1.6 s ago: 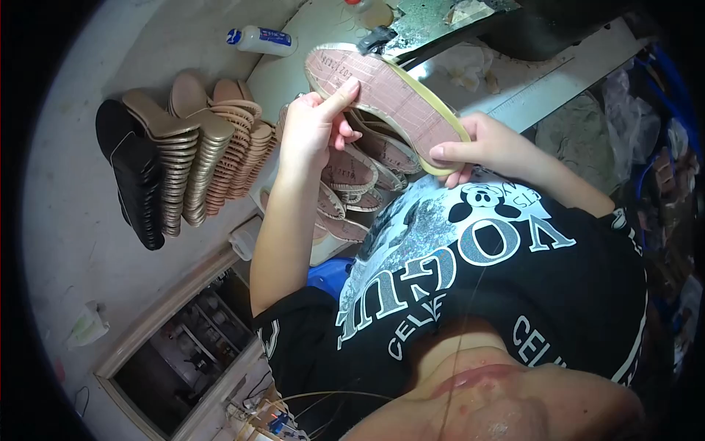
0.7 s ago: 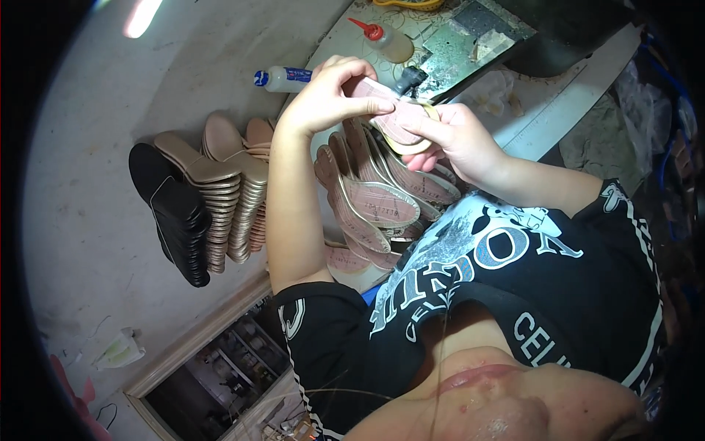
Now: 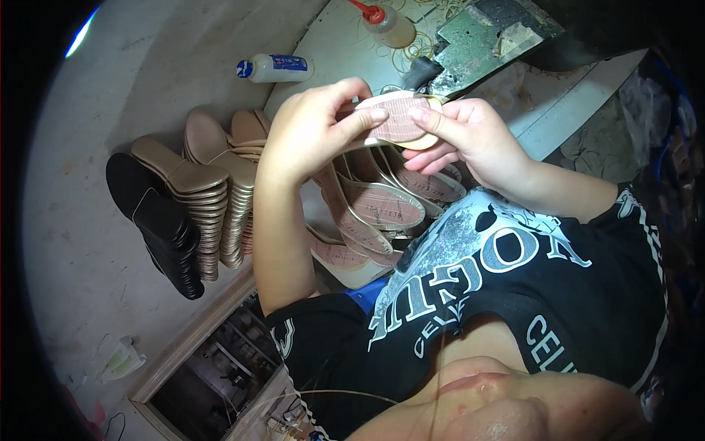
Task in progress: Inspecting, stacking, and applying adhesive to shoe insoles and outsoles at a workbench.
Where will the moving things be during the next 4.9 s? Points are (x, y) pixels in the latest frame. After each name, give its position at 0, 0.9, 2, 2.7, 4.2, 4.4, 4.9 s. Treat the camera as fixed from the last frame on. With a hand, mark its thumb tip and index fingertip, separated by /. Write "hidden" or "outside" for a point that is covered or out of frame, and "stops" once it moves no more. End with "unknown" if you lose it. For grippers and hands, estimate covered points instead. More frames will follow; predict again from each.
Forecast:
pink insole with gold edging: (380, 117) (421, 182) (417, 168) (408, 164) (443, 165) (424, 171) (442, 129)
left hand: (379, 116)/(359, 112) (402, 117)/(402, 149) (383, 165)/(401, 151) (423, 201)/(423, 181) (390, 166)/(412, 156) (363, 161)/(375, 146) (377, 96)/(377, 121)
right hand: (420, 111)/(408, 137) (416, 127)/(415, 149) (474, 202)/(465, 184) (433, 178)/(447, 170) (427, 158)/(439, 145) (451, 215)/(443, 200) (471, 151)/(458, 155)

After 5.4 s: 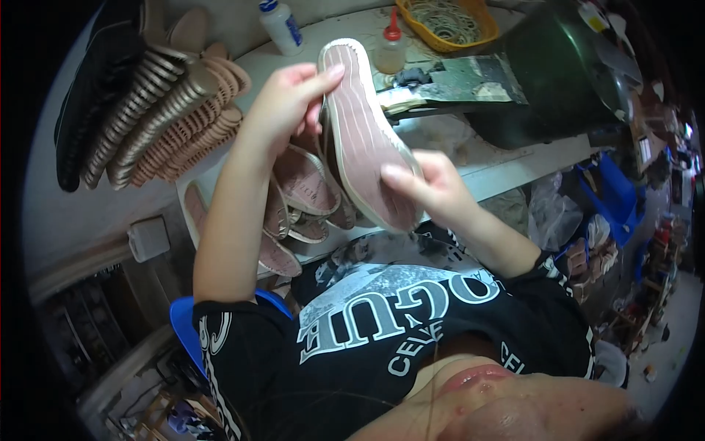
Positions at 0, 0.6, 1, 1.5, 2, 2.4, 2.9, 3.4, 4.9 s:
pink insole with gold edging: (363, 138) (293, 162) (300, 172) stops
pink insole with gold edging: (196, 212) (214, 218) (217, 231) (216, 245) (358, 202) (414, 208) (374, 186) (353, 135) (360, 122)
left hand: (343, 69)/(335, 90) (240, 219)/(206, 229) (200, 236)/(177, 246) (198, 226)/(181, 212) (285, 215)/(282, 169) (356, 201)/(355, 164) (333, 181)/(322, 140) (338, 76)/(317, 56) (362, 109)/(376, 60)
right hand: (388, 174)/(383, 184) (325, 203)/(312, 147) (395, 215)/(385, 189) (379, 230)/(371, 214) (342, 276)/(335, 268) (383, 255)/(370, 247) (370, 205)/(375, 203) (387, 194)/(362, 194) (377, 161)/(356, 170)

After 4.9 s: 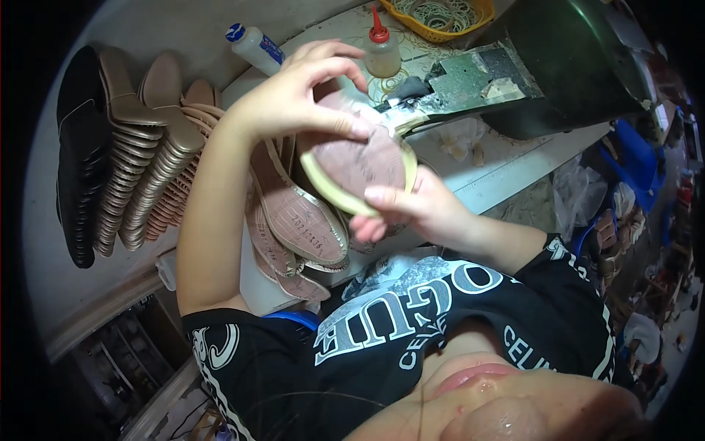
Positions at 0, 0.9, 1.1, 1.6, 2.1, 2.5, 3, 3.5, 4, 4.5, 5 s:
pink insole with gold edging: (350, 149) (365, 245) (369, 254) (347, 240) (352, 246) (360, 250) (369, 250) (324, 219) (329, 213) (301, 207) (374, 157)
left hand: (352, 131)/(358, 73) (344, 242)/(331, 195) (338, 246)/(322, 193) (345, 245)/(332, 204) (355, 254)/(343, 212) (337, 247)/(326, 213) (340, 248)/(331, 212) (352, 230)/(345, 203) (389, 239)/(386, 214) (371, 216)/(368, 199) (358, 143)/(356, 120)
right hand: (374, 188)/(356, 198) (403, 227)/(416, 212) (395, 240)/(404, 223) (389, 215)/(395, 208) (385, 236)/(397, 218) (356, 241)/(368, 216) (363, 233)/(378, 209) (401, 198)/(408, 192) (436, 207)/(439, 195) (434, 255)/(438, 247) (436, 210)/(406, 210)

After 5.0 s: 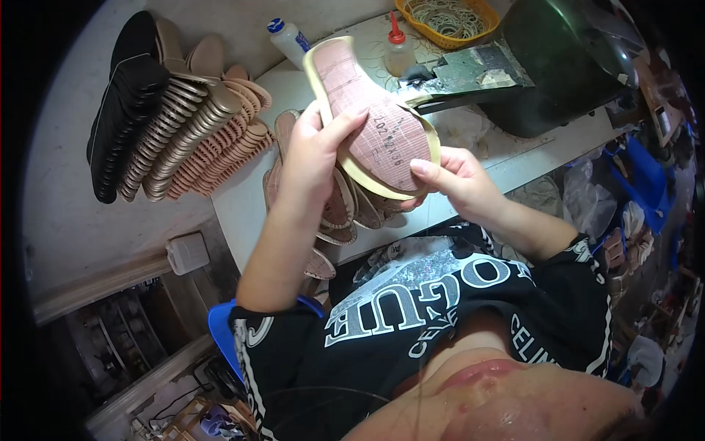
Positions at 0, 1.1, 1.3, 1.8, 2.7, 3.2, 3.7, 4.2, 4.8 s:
pink insole with gold edging: (369, 119) (373, 101) (368, 103) (357, 103) (397, 153) (402, 142) (397, 124) (387, 89) (382, 107)
left hand: (358, 110)/(359, 98) (364, 74)/(347, 67) (381, 96)/(382, 86) (378, 97)/(371, 93) (402, 104)/(376, 136) (383, 107)/(357, 125) (368, 75)/(351, 97) (374, 73)/(375, 47) (389, 104)/(370, 105)
right hand: (419, 164)/(396, 170) (403, 120)/(377, 124) (407, 115)/(378, 122) (417, 105)/(383, 122) (405, 165)/(392, 150) (402, 137)/(387, 139) (412, 169)/(396, 186) (410, 112)/(390, 130) (423, 95)/(394, 117)

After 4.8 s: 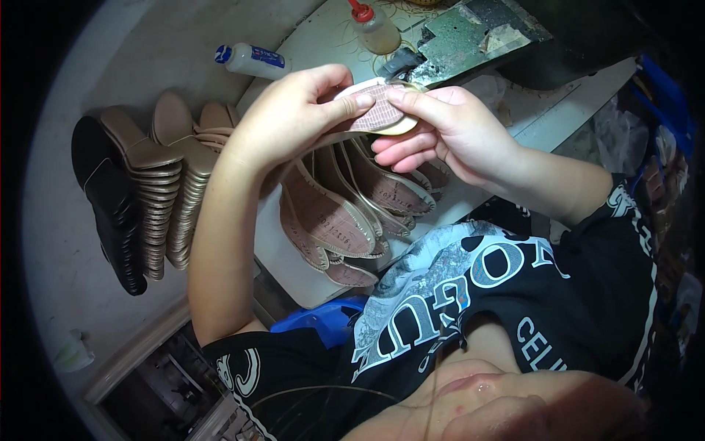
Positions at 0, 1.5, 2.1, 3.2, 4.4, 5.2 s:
pink insole with gold edging: (358, 112) (419, 126) (349, 204) (371, 195) (389, 177) (393, 189)
left hand: (365, 105)/(346, 110) (359, 73)/(337, 125) (312, 165)/(344, 148) (358, 192)/(368, 175) (385, 173)/(394, 174) (364, 168)/(382, 175)
right hand: (398, 88)/(376, 120) (460, 123)/(442, 139) (395, 223)/(400, 191) (394, 196)/(404, 183) (404, 175)/(410, 164) (392, 182)/(405, 164)

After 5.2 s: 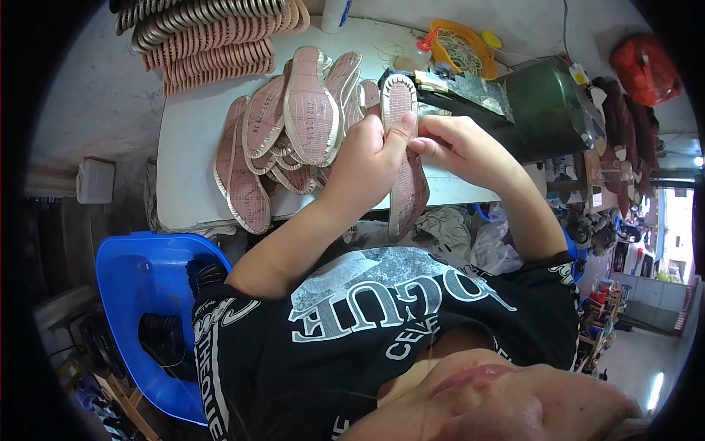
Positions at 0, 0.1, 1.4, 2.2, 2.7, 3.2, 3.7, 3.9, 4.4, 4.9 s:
pink insole with gold edging: (403, 157) (403, 156) (402, 130) (407, 88) (325, 147) (308, 115) (278, 104) (307, 101) (322, 108) (292, 122)
pile of pink insoles: (292, 138) (292, 138) (292, 138) (292, 138) (292, 138) (292, 138) (292, 138) (292, 138) (280, 155) (271, 155)
left hand: (407, 123)/(395, 144) (410, 125)/(392, 143) (396, 70)/(382, 86) (400, 40)/(381, 52) (296, 74)/(337, 74) (148, 266)/(139, 267) (216, 330)/(232, 341) (207, 319)/(217, 332) (253, 152)/(232, 146) (266, 171)/(242, 143)
right hand: (414, 148)/(428, 146) (415, 150)/(426, 145) (424, 172)/(396, 169) (432, 113)/(406, 115) (362, 254)/(359, 211) (330, 148)/(334, 116) (302, 133)/(294, 113) (347, 147)/(342, 128) (342, 121)/(354, 108) (303, 144)/(325, 112)

